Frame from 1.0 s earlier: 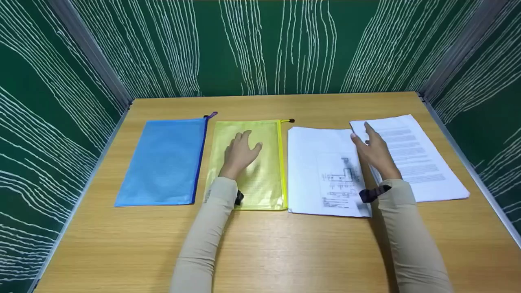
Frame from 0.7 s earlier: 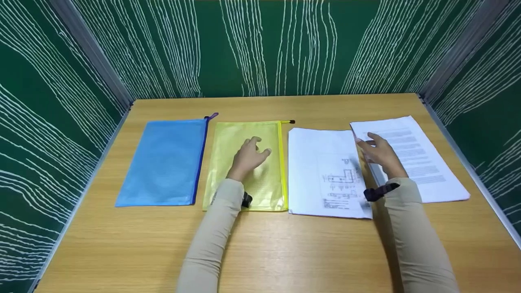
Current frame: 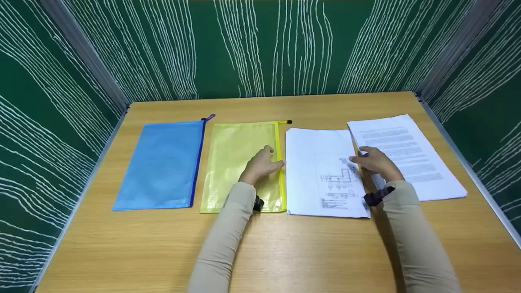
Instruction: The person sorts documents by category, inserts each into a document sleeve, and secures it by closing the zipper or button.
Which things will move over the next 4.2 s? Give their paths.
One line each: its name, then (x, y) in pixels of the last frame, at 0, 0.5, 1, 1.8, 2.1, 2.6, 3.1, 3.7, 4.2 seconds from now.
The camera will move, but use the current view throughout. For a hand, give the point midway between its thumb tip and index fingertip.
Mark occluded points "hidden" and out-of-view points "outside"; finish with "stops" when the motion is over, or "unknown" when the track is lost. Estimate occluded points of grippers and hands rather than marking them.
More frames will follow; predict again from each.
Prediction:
paper stack with technical diagram: (325, 173) (325, 173) (324, 173) (324, 172) (324, 171) (325, 169) (327, 163) (324, 157) (318, 158)
right hand: (365, 151) (361, 160) (360, 164) (359, 159) (361, 157) (364, 160) (365, 159) (362, 155) (358, 154)

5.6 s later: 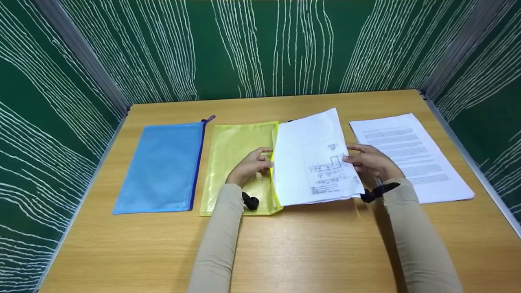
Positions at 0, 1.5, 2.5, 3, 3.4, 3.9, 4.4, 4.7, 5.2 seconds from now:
paper stack with technical diagram: (313, 160) (308, 159) (303, 165) (303, 163) (302, 161) (302, 161) (304, 161) (304, 159) (301, 157)
right hand: (352, 151) (346, 152) (343, 156) (342, 158) (343, 157) (342, 159) (347, 158) (343, 160) (340, 161)

